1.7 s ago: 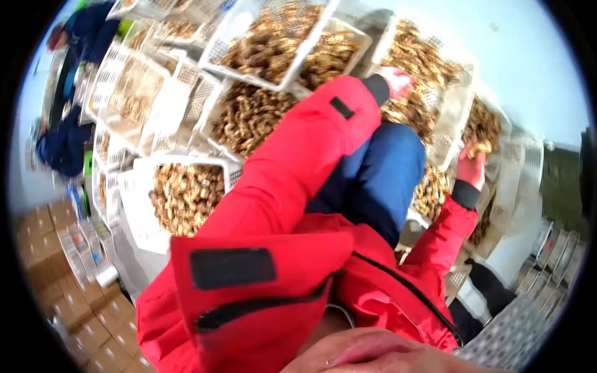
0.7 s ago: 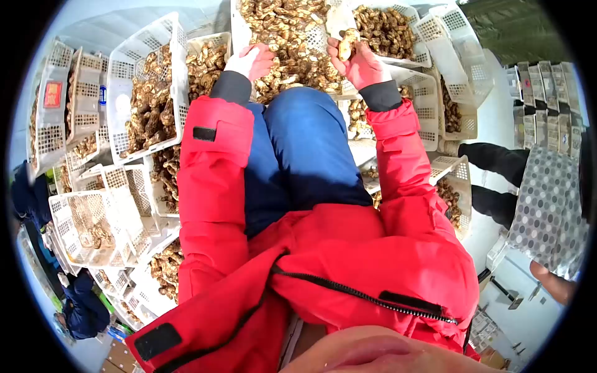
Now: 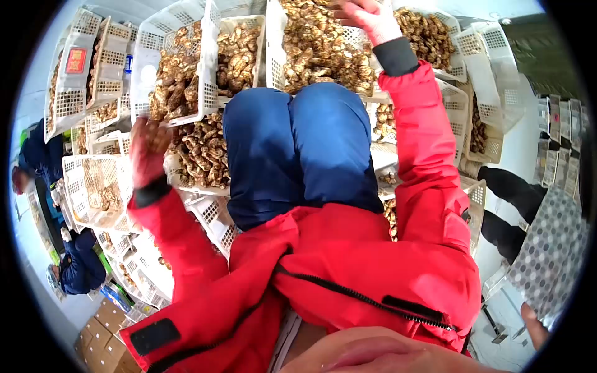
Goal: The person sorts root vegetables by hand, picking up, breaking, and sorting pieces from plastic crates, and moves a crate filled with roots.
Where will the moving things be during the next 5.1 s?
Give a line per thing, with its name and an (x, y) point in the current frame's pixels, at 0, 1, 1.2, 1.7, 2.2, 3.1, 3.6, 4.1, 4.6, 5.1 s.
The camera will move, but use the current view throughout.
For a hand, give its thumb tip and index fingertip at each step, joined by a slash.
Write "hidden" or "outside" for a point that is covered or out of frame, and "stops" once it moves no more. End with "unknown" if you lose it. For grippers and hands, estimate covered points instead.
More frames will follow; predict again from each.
slender tan mushroom: hidden hidden hidden hidden hidden (295, 15) (294, 18) (295, 15) (307, 9) (376, 1)
left hand: (143, 135)/(150, 120) (247, 29)/(258, 23) (249, 27)/(261, 21) (243, 25)/(252, 21) (242, 23)/(252, 20) (260, 24)/(261, 18) (279, 28)/(284, 19) (282, 27)/(288, 24) (295, 32)/(294, 21) (285, 26)/(291, 23)
right hand: (348, 12)/outside (292, 34)/(297, 21) (293, 34)/(297, 17) (314, 10)/(316, 1) (294, 20)/(291, 16) (312, 10)/(302, 9) (299, 23)/(293, 4) (301, 19)/(296, 2) (315, 19)/(310, 1) (384, 6)/outside

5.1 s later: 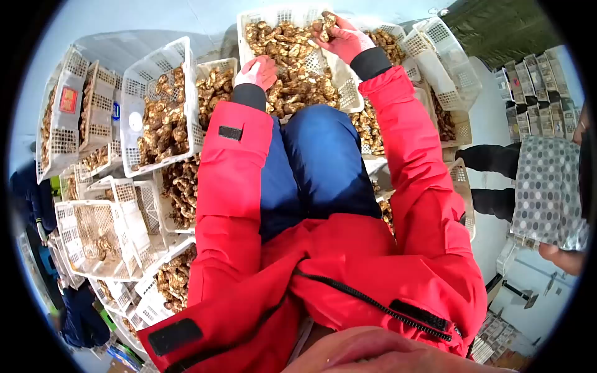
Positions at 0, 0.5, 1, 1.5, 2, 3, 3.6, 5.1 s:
slender tan mushroom: (326, 25) (298, 55) hidden hidden hidden hidden hidden hidden
left hand: (260, 59)/(264, 56) (257, 58)/(262, 57) (228, 56)/(243, 53) (229, 55)/(246, 52) (230, 56)/(246, 52) (171, 65)/(189, 40) outside (213, 71)/(230, 60)
right hand: (333, 27)/(325, 15) (303, 57)/(297, 40) (366, 50)/(357, 49) (340, 85)/(337, 83) (341, 89)/(339, 84) (302, 77)/(307, 72) (265, 59)/(252, 55) (259, 86)/(250, 84)

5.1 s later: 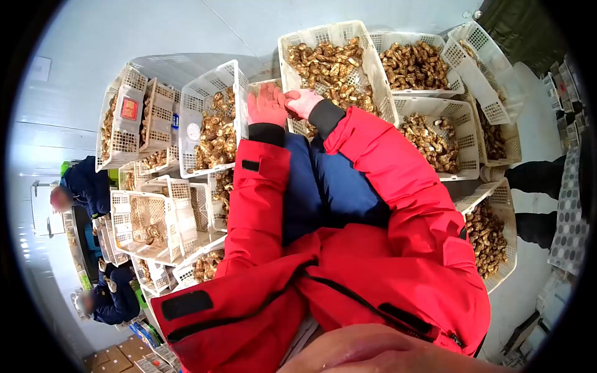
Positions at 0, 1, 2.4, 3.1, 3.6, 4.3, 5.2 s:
large dark-capped mushroom: hidden hidden hidden hidden hidden (344, 105) (292, 82)
left hand: (249, 95)/(264, 84) (229, 84)/(250, 64) (244, 98)/(260, 89) (242, 99)/(259, 90) (233, 104)/(248, 90) (248, 89)/(262, 80) (285, 86)/(292, 84)
right hand: (288, 106)/(282, 104) (293, 84)/(287, 80) (278, 117)/(284, 121) (281, 114)/(278, 115) (320, 78)/(316, 76) (344, 110)/(345, 97) (316, 69)/(310, 65)

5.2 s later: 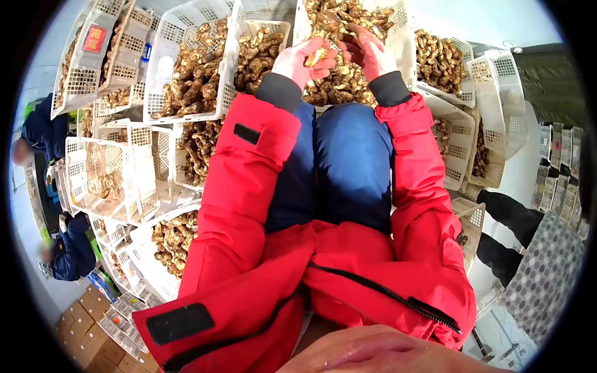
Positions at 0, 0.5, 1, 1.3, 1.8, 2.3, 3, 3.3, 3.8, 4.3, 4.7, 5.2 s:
large dark-capped mushroom: (324, 39) (335, 27) (347, 22) (357, 28) hidden hidden hidden hidden hidden hidden hidden hidden
long mushroom with mottled cap: hidden hidden hidden hidden hidden hidden (297, 30) (311, 41) (307, 33) (318, 32) stops
left hand: (316, 43)/(323, 41) (327, 38)/(349, 55) (328, 37)/(344, 49) (325, 43)/(332, 48) (261, 30)/(277, 27) (299, 38)/(307, 35) (309, 41)/(314, 38) (323, 47)/(323, 35) (304, 41)/(323, 39) (322, 35)/(331, 37) (320, 37)/(333, 39) (311, 41)/(323, 40)
right hand: (363, 36)/(353, 27) (355, 38)/(350, 23) (361, 30)/(346, 25) (361, 27)/(354, 17) (342, 47)/(346, 42) (353, 52)/(351, 52) (338, 45)/(331, 38) (322, 56)/(319, 48) (330, 57)/(324, 49) (328, 56)/(325, 41) (330, 54)/(326, 52) (328, 54)/(316, 54)

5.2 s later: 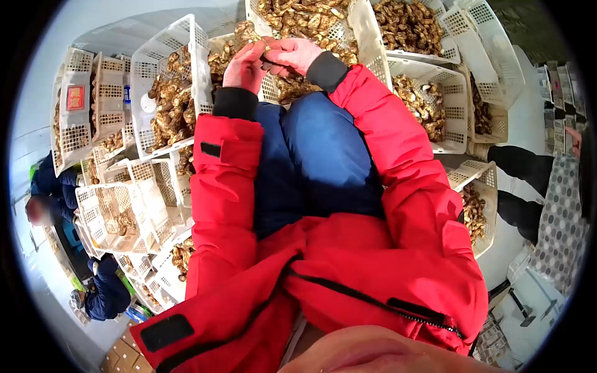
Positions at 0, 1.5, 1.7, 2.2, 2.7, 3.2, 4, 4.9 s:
small pale mushroom: hidden hidden hidden hidden (280, 70) (272, 35) (282, 32) hidden
left hand: (252, 46)/(266, 40) (232, 42)/(241, 55) (221, 45)/(239, 43) (237, 46)/(234, 39) (226, 51)/(235, 43) (264, 49)/(273, 47) (267, 50)/(271, 43) (233, 45)/(247, 39)
right hand: (271, 53)/(261, 57) (346, 36)/(336, 34) (299, 65)/(291, 53) (280, 68)/(281, 56) (280, 64)/(281, 62) (281, 36)/(268, 21) (288, 35)/(275, 19) (308, 54)/(305, 48)

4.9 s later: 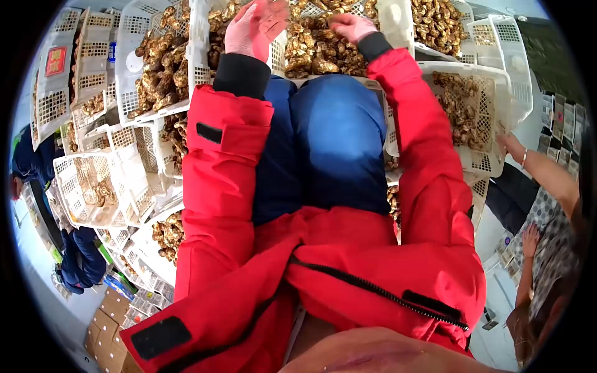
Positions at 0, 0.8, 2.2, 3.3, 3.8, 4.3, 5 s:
small golden-brown mushroom: hidden (307, 18) (333, 4) (285, 4) (280, 1) (288, 0) hidden
left hand: (254, 3)/outside (283, 15)/(288, 7) (272, 6)/(285, 5) (277, 6)/(295, 0) (278, 8)/outside (285, 10)/outside (271, 5)/outside
right hand: (334, 28)/(330, 20) (326, 13)/(316, 8) (353, 15)/outside (343, 49)/(338, 39) (354, 35)/(351, 24) (363, 37)/(358, 33) (370, 60)/(369, 49)

